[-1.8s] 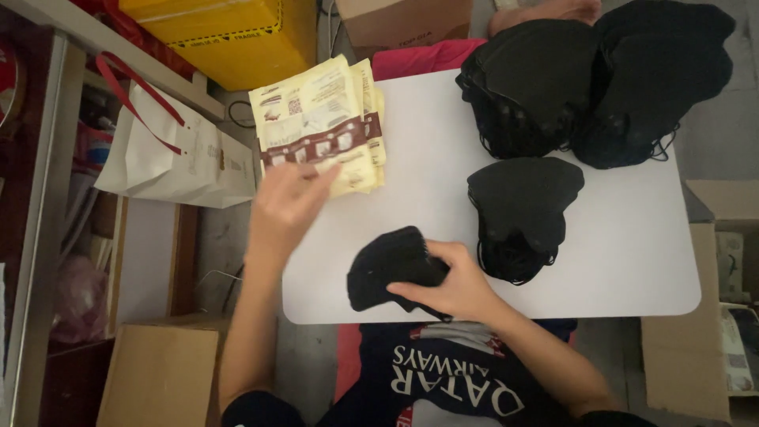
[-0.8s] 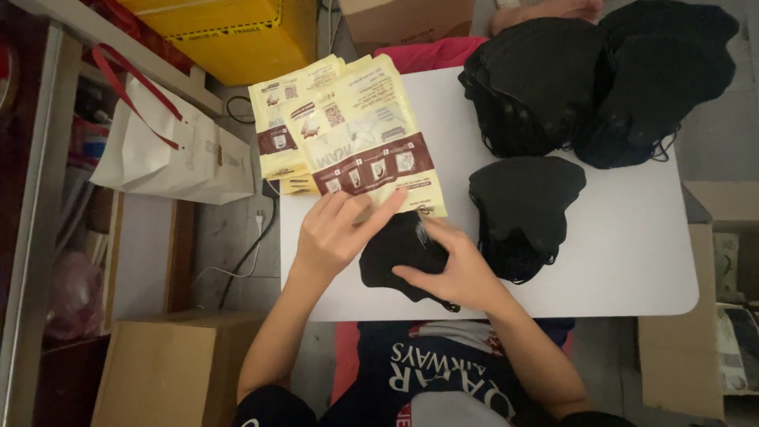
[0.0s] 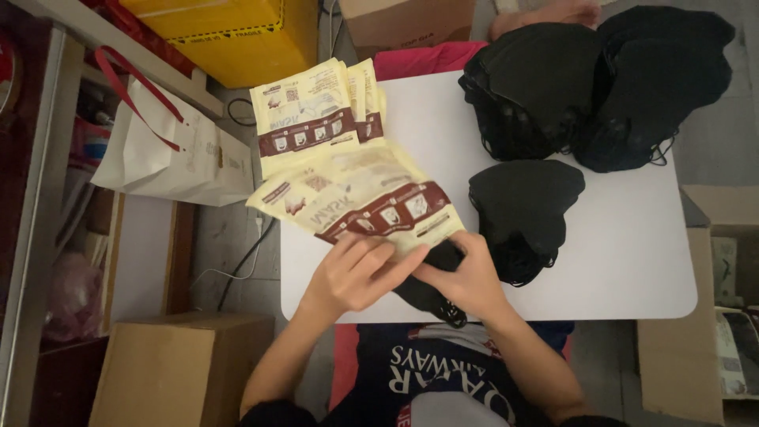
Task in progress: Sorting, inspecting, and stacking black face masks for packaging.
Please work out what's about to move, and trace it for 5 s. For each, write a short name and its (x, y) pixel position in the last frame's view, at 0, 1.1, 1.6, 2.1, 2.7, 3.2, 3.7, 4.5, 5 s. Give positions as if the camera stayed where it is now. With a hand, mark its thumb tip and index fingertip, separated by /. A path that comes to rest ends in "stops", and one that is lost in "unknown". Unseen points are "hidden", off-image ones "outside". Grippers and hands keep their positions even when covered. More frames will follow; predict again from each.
bunch of black face masks: (429, 280) (429, 291) (427, 281) (427, 282) (429, 277) (416, 248) (409, 238) (395, 234) (358, 234)
yellow mask packaging pouch: (362, 202) (374, 222) (367, 218) (373, 221) (387, 211) (388, 219) (409, 229) (403, 234) (366, 234)
left hand: (406, 249)/(428, 251) (402, 284)/(389, 241) (409, 268)/(391, 237) (402, 271)/(392, 239) (423, 270)/(398, 225) (411, 260)/(391, 224) (441, 263)/(429, 236) (405, 254)/(391, 219) (367, 250)/(381, 232)
right hand: (405, 262)/(420, 258) (411, 287)/(407, 255) (415, 280)/(449, 257) (417, 266)/(428, 248) (421, 247)/(437, 239) (427, 257)/(432, 240) (448, 266)/(443, 241) (473, 267)/(441, 248) (445, 290)/(478, 237)

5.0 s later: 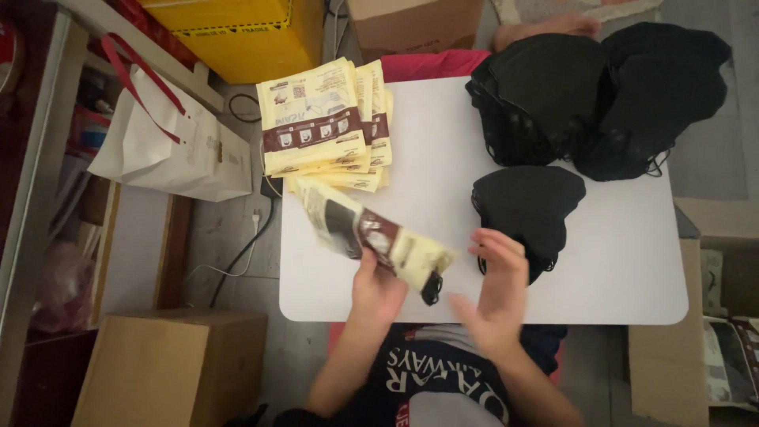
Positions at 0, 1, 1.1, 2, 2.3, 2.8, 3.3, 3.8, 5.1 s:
bunch of black face masks: (362, 235) (429, 242) (429, 239) (410, 241) (419, 244) (435, 249) (396, 240) hidden hidden
yellow mask packaging pouch: (370, 235) (426, 243) (426, 241) (408, 240) (412, 247) (409, 243) (408, 243) (410, 247) (420, 247)
left hand: (370, 251)/(384, 234) (466, 281)/(464, 287) (451, 282)/(437, 277) (453, 252)/(456, 250) (436, 275)/(434, 271) (432, 257)/(434, 249) (439, 260)/(447, 251) (448, 281)/(447, 265) (422, 262)/(418, 250)
right hand: (450, 294)/(485, 242) (484, 231)/(475, 228) (482, 232)/(475, 226) (464, 237)/(461, 231) (442, 252)/(437, 244) (458, 257)/(454, 243) (456, 259)/(450, 247) (451, 266)/(448, 252) (448, 252)/(446, 259)

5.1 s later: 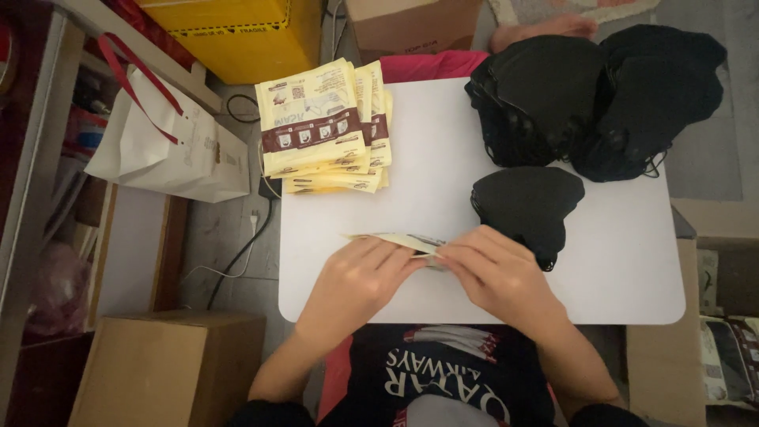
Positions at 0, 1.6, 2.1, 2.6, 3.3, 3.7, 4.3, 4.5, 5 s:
yellow mask packaging pouch: (415, 247) (504, 339) hidden hidden hidden hidden hidden hidden hidden
left hand: (417, 261)/(413, 249) (482, 391)/(475, 346) (417, 252)/(438, 255) (420, 240)/(433, 252) (436, 244)/(443, 243) (426, 197)/(443, 193) (429, 171)/(454, 170) stops
right hand: (444, 251)/(441, 258) (534, 359)/(522, 348) unknown

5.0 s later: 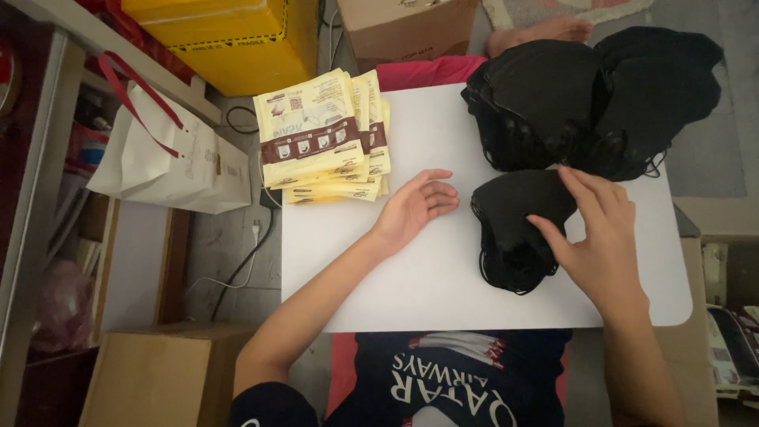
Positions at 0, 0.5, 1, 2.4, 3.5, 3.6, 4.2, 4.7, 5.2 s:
black face mask: (522, 209) (522, 205) (567, 216) (430, 199) (428, 191) stops
left hand: (424, 175)/(451, 174) (424, 176)/(451, 176) (428, 184)/(448, 181) (421, 183)/(432, 150) (411, 185)/(434, 151) (410, 184)/(431, 150) (418, 197)/(429, 149) (416, 194)/(428, 150) (415, 193)/(423, 146)
right hand: (534, 218)/(558, 168) (553, 206)/(557, 189) (598, 208)/(594, 201) (491, 193)/(497, 184) (545, 203)/(563, 175) (543, 202)/(561, 168) (534, 203)/(548, 165) (547, 193)/(565, 171) (560, 189)/(570, 186)

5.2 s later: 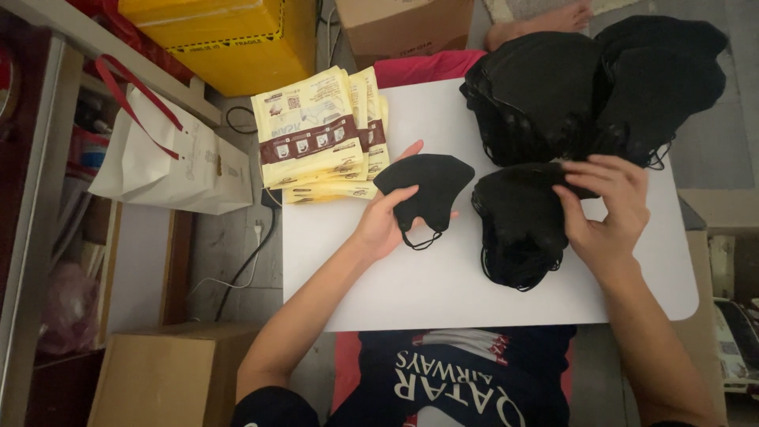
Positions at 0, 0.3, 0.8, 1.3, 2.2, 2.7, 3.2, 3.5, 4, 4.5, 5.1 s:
black face mask: (529, 197) (540, 199) (481, 214) (418, 197) (425, 194) (424, 194) (426, 201) (427, 199) (421, 195) stops
left hand: (415, 190)/(422, 144) (412, 181)/(424, 148) (404, 175)/(418, 146) (348, 162)/(417, 148) (401, 175)/(411, 155) (402, 179)/(412, 154) (407, 184)/(422, 158) (411, 187)/(421, 145) (407, 185)/(420, 152) (411, 184)/(424, 156) (404, 180)/(421, 155)
right hand: (561, 184)/(572, 181) (576, 189)/(579, 187) (524, 209)/(509, 202) (466, 184)/(468, 174) (477, 177)/(482, 190) (476, 177)/(481, 183) (476, 184)/(477, 189) (478, 177)/(482, 188) (542, 190)/(546, 180) (537, 207)/(534, 177) (530, 202)/(528, 159)

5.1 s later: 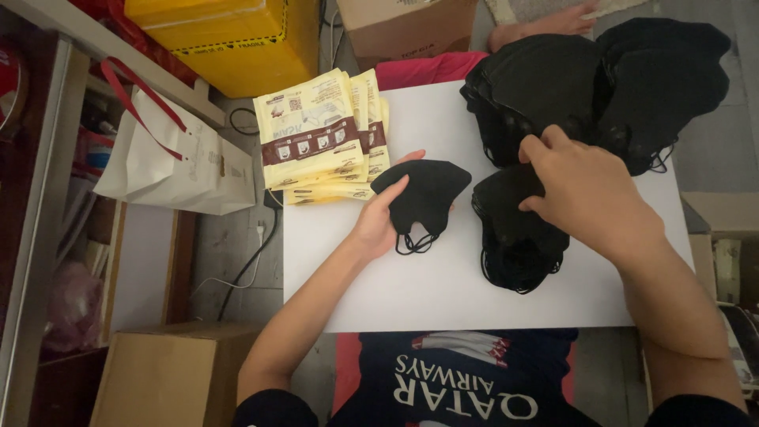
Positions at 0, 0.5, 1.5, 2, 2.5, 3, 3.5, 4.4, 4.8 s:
black face mask: (515, 206) (527, 202) (419, 229) (419, 204) (423, 204) (418, 188) (422, 189) (429, 197) (431, 194)
left hand: (408, 179)/(425, 154) (407, 178)/(425, 153) (403, 172)/(419, 158) (353, 167)/(426, 164) (406, 178)/(424, 166) (395, 168)/(407, 142) (402, 170)/(415, 142) (396, 172)/(418, 155) (411, 181)/(423, 147)
right hand: (533, 202)/(532, 159) (545, 186)/(546, 173) (451, 213)/(448, 208) (450, 185)/(467, 186) (451, 176)/(474, 177) (458, 170)/(477, 182) (465, 169)/(478, 175) (462, 170)/(473, 169) (465, 173)/(477, 178)

